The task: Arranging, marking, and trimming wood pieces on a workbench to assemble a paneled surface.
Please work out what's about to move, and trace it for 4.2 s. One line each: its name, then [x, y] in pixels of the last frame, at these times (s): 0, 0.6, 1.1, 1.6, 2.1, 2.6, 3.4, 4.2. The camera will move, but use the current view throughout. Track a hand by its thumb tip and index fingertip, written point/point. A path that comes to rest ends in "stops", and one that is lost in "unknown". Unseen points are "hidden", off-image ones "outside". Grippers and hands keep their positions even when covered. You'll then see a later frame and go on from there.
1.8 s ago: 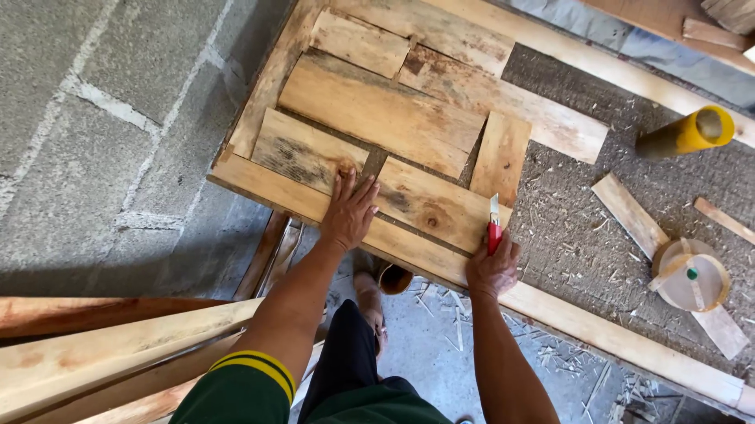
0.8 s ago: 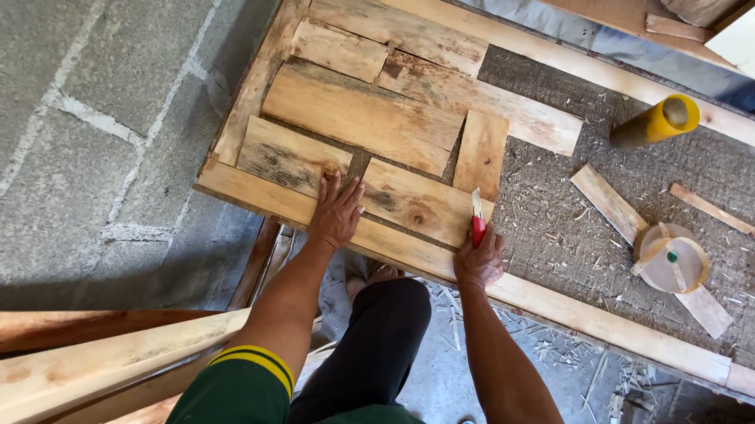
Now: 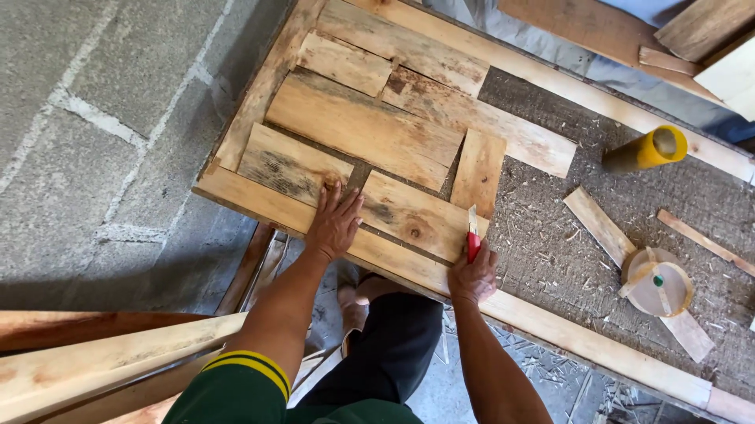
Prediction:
left hand: [359, 219]/[361, 193] [361, 220]/[361, 194] [360, 220]/[361, 195] [359, 220]/[359, 195] [360, 222]/[358, 197] [359, 222]/[353, 196] [346, 206]/[350, 191] [342, 199]/[345, 189]

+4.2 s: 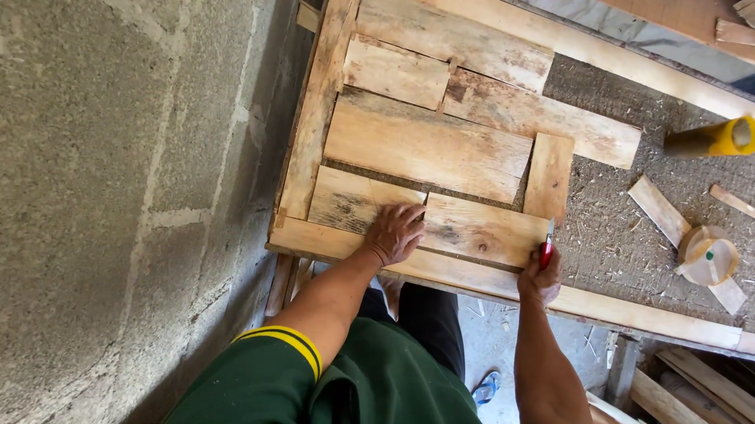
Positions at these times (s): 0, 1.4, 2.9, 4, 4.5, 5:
right hand: [535, 252]/[549, 245] [536, 260]/[538, 260] stops

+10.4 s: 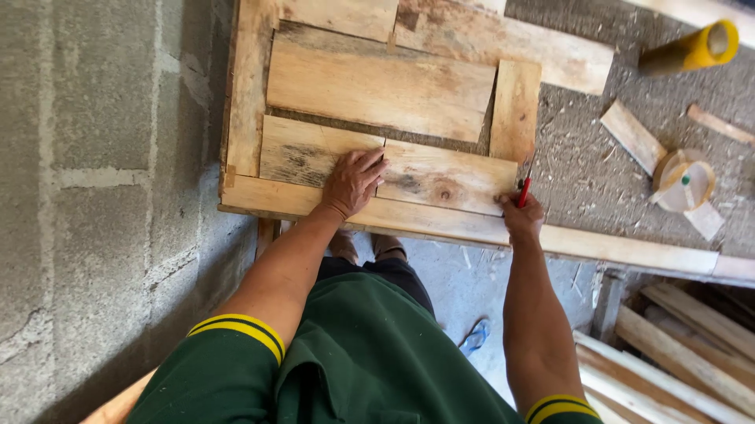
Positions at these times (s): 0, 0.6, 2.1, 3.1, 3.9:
red utility knife: [524, 190] [552, 183] [511, 164] [424, 171] [500, 167]
left hand: [379, 181]/[386, 163] [389, 187]/[384, 169] [392, 177]/[391, 156] [382, 183]/[375, 147] [381, 186]/[382, 151]
right hand: [501, 198]/[508, 200] [527, 184]/[530, 185] [495, 176]/[505, 162] [419, 195]/[432, 154] [478, 180]/[491, 166]

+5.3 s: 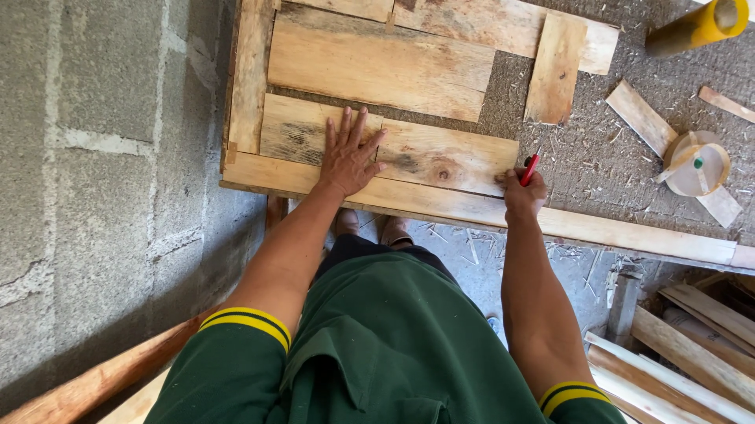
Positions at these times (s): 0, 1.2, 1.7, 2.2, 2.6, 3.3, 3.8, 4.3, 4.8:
red utility knife: [531, 167] [469, 158] [429, 178] [519, 159] [533, 165] [538, 165] [539, 159] [482, 154] [420, 162]
left hand: [387, 165]/[386, 127] [366, 146]/[367, 115] [382, 196]/[380, 165] [381, 189]/[379, 160] [381, 184]/[380, 159] [378, 183]/[370, 153] [303, 159]/[261, 142] stops
right hand: [509, 171]/[516, 172] [461, 170]/[468, 162] [436, 183]/[435, 166] [509, 169]/[523, 148] [517, 169]/[523, 163] [522, 166]/[523, 161] [529, 164]/[534, 156] [478, 162]/[478, 149] [420, 171]/[419, 160]

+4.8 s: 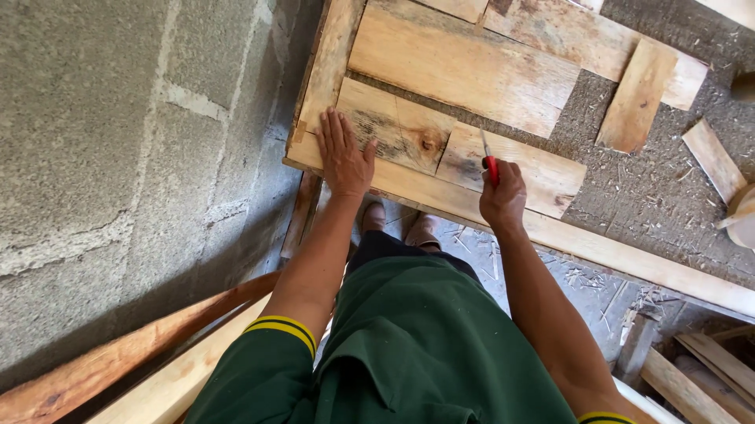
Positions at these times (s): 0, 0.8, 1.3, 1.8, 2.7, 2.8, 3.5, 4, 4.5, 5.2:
red utility knife: [491, 164] [479, 168] [479, 173] [484, 198] [463, 168] [471, 172] [568, 225] [647, 287] [733, 301] outside
left hand: [375, 136]/[337, 111] [307, 149]/[289, 128] [336, 154]/[322, 128] [420, 172]/[433, 158] [427, 167]/[431, 156] [434, 174]/[437, 149] [445, 175]/[449, 140] [516, 188]/[516, 144] [740, 262]/[738, 257] [723, 243]/[724, 243]
right hand: [489, 173]/[490, 162] [473, 181]/[480, 167] [471, 188]/[482, 173] [478, 208]/[487, 198] [461, 182]/[467, 169] [468, 188]/[472, 175] [550, 230]/[570, 221] [642, 282]/[646, 283] [735, 308]/[723, 299] outside

